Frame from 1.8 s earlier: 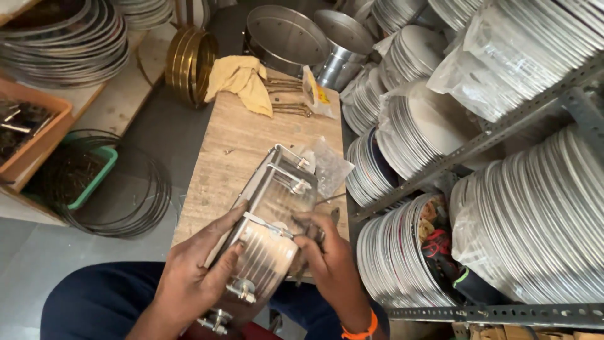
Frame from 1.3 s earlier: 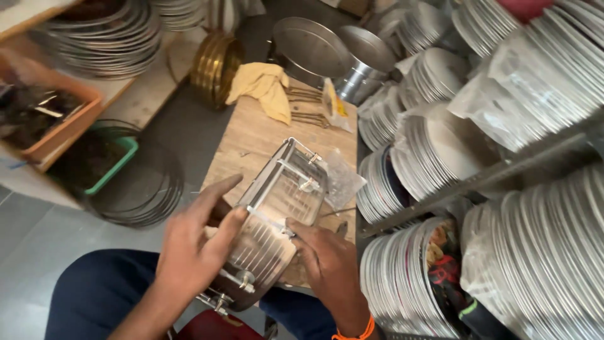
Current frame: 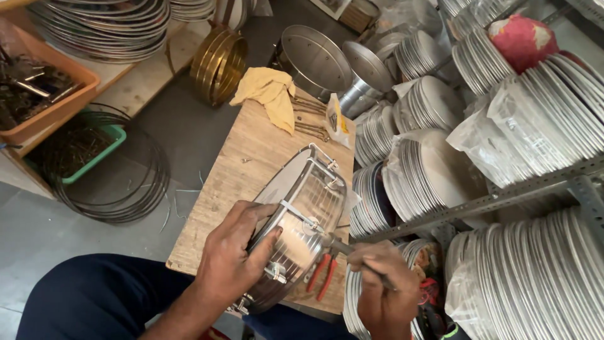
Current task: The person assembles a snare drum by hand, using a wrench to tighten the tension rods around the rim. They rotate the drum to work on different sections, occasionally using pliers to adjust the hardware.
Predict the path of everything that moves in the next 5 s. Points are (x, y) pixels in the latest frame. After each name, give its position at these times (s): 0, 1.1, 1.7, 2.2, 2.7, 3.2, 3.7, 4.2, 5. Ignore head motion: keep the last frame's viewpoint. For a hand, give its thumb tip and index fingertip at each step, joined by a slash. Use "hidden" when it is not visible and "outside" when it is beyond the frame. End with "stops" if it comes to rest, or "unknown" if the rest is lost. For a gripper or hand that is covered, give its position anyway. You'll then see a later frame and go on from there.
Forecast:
chrome snare drum: (291, 227) (285, 225) (291, 232) (298, 237) (299, 229) (295, 230) (283, 229) (286, 230) (294, 244)
metal wrench: (357, 258) (329, 242) (361, 225) (339, 250) (373, 247) (318, 294) (309, 263) (324, 272) (348, 286)
left hand: (275, 232)/(273, 207) (267, 231)/(266, 203) (274, 238)/(275, 210) (279, 245)/(281, 217) (279, 251)/(280, 222) (274, 261)/(278, 231) (234, 279)/(234, 257) (264, 237)/(256, 199) (272, 253)/(271, 217)
right hand: (368, 271)/(374, 257) (328, 260)/(328, 258) (373, 208)/(374, 190) (357, 243)/(359, 241) (398, 240)/(407, 222) (298, 313)/(307, 299) (315, 236)/(308, 223) (297, 256)/(298, 230) (351, 292)/(363, 286)

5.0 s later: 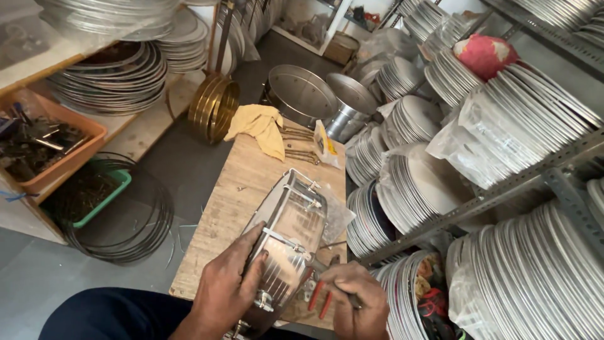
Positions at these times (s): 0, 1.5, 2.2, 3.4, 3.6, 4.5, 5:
chrome snare drum: (281, 247) (281, 244) (281, 247) (280, 235) (281, 233) (282, 229) (278, 235)
metal wrench: (332, 280) (314, 259) (310, 273) (376, 263) (360, 248) (335, 247) (283, 246)
left hand: (262, 257)/(258, 224) (260, 262)/(258, 235) (258, 263)/(256, 236) (262, 238)/(263, 200) (261, 236)/(262, 201) (264, 244)/(262, 219) (270, 252)/(269, 226)
right hand: (335, 286)/(345, 279) (322, 260)/(322, 253) (313, 291)/(314, 288) (394, 266)/(398, 256) (378, 252)/(388, 243) (353, 250)/(364, 243) (309, 267)/(294, 248)

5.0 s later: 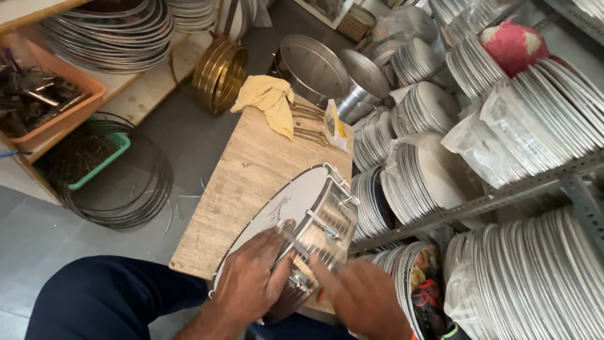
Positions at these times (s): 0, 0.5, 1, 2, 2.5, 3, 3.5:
chrome snare drum: (297, 236) (293, 236) (296, 236) (322, 242) (320, 241) (316, 240) (311, 254)
metal wrench: (304, 251) (308, 220) (376, 256) (389, 264) (370, 234) (421, 255) hidden
left hand: (287, 256)/(287, 226) (287, 258)/(287, 226) (287, 258)/(287, 218) (314, 237)/(307, 215) (310, 232)/(303, 213) (299, 239)/(292, 217) (268, 290)/(261, 263)
right hand: (331, 276)/(318, 256) (322, 266)/(308, 241) (375, 264)/(376, 252) (402, 273)/(410, 261) (389, 219)/(383, 214) (455, 247)/(444, 236) (345, 265)/(353, 241)

